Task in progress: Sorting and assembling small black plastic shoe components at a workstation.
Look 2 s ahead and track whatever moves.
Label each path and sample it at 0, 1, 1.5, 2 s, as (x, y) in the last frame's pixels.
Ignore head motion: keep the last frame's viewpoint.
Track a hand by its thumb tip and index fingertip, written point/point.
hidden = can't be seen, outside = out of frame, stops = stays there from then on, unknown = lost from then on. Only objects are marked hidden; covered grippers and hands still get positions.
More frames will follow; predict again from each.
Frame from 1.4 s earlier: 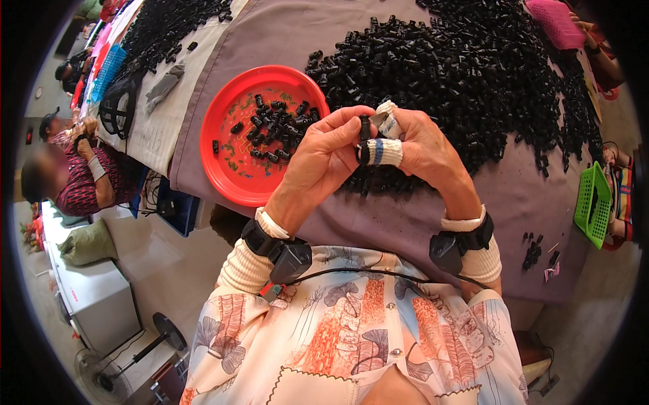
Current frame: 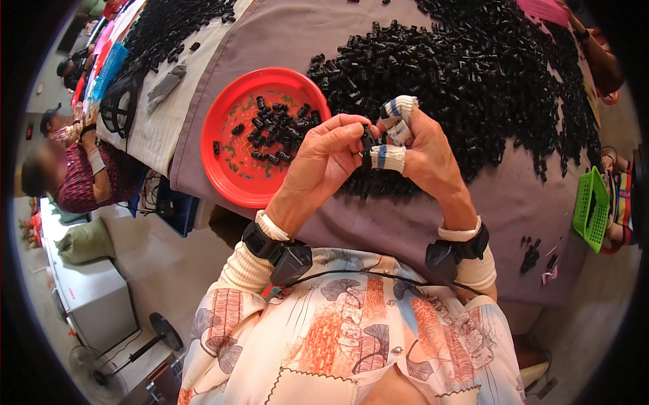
small black plastic shoe component: (367, 139) (383, 136) hidden hidden
left hand: (354, 125)/(365, 119) (373, 135)/(379, 124) (340, 128)/(344, 115) (361, 132)/(357, 123)
right hand: (370, 155)/(385, 134) (373, 162)/(377, 127) (371, 145)/(375, 115) (431, 121)/(427, 125)

